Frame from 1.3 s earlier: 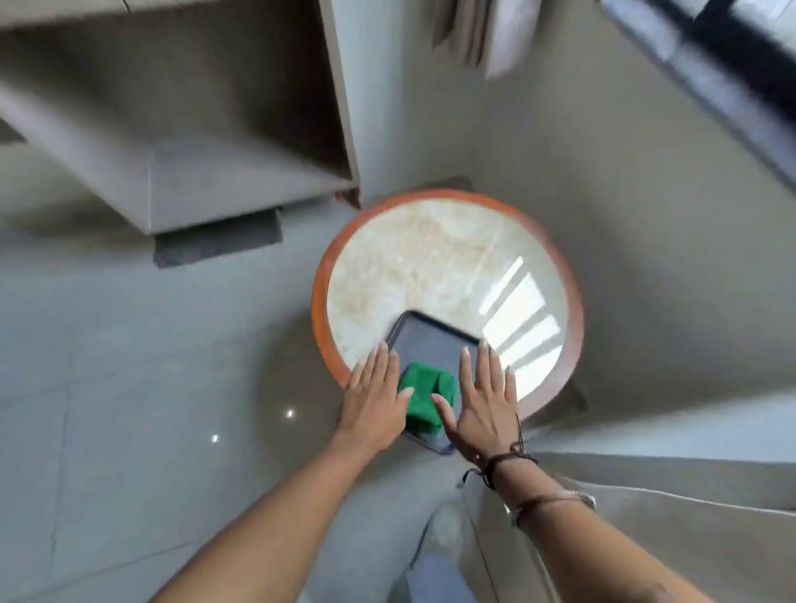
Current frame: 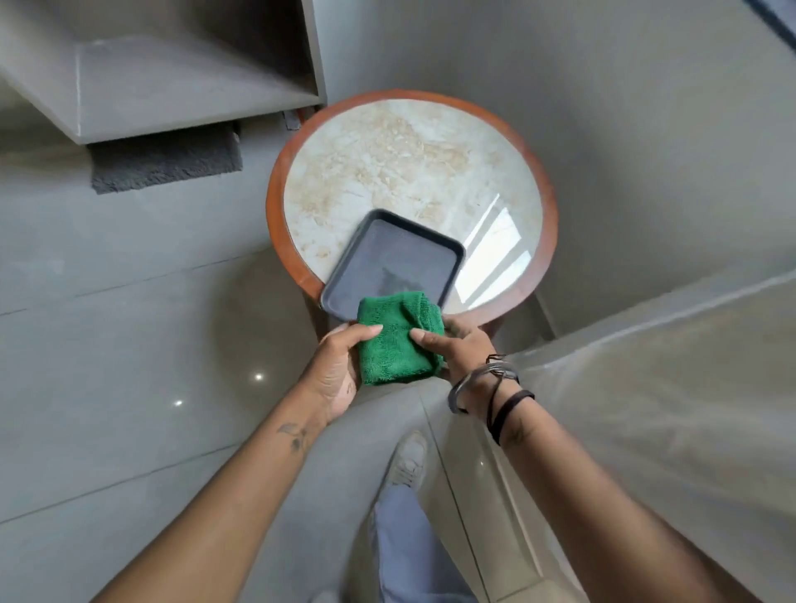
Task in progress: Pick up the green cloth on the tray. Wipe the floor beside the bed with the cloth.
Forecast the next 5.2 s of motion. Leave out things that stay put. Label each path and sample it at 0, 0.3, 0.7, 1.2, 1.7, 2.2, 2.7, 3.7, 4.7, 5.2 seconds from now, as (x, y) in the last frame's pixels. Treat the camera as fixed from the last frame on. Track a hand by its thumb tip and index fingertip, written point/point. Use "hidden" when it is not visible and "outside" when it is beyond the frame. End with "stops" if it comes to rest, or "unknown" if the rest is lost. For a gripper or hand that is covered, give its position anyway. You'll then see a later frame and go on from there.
green cloth: (399, 337) (404, 509) (438, 512) (481, 459) (488, 476) (494, 499) (487, 489) (486, 481) (481, 466) (486, 476)
left hand: (389, 349)/(401, 336) (398, 501)/(402, 488) (438, 512)/(436, 512) (493, 460)/(492, 456) (503, 476)/(498, 466) (507, 489)/(510, 483) (495, 481)/(505, 480) (497, 472)/(502, 472) (482, 453)/(491, 450) (499, 473)/(507, 471)
right hand: (412, 354)/(418, 337) (418, 498)/(422, 484) (501, 510)/(500, 464) (527, 488)/(536, 449) (527, 484)/(528, 446) (531, 485)/(533, 448) (521, 488)/(537, 450) (545, 504)/(548, 465) (533, 489)/(534, 454) (525, 480)/(524, 444)

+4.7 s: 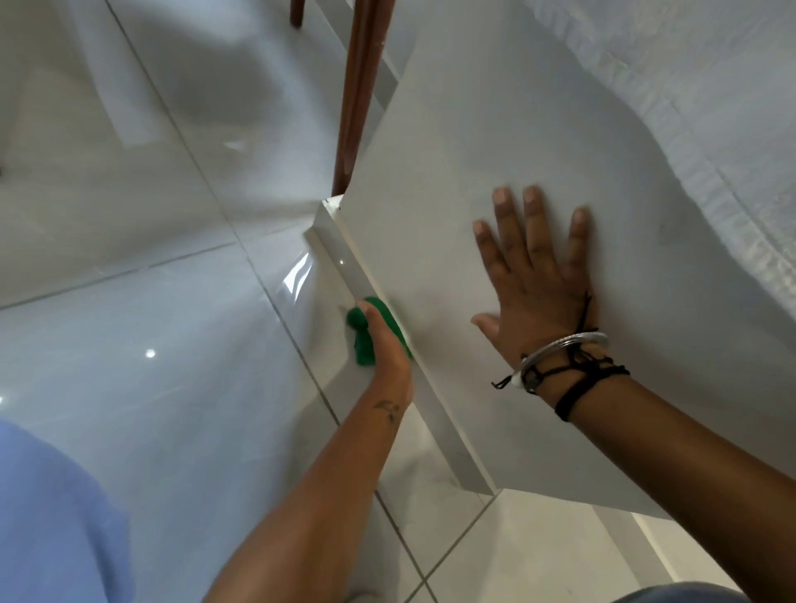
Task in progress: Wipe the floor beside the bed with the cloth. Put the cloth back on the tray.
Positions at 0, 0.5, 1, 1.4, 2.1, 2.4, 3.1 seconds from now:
green cloth: (368, 329) (378, 349) (422, 415) (347, 372) hidden hidden outside
left hand: (366, 302)/(380, 310) (401, 333)/(409, 340) (441, 401)/(435, 415) (327, 356)/(331, 359) unknown
right hand: (477, 309)/(483, 211) (457, 305)/(455, 210) (459, 268)/(434, 196) (351, 299)/(371, 250) unknown

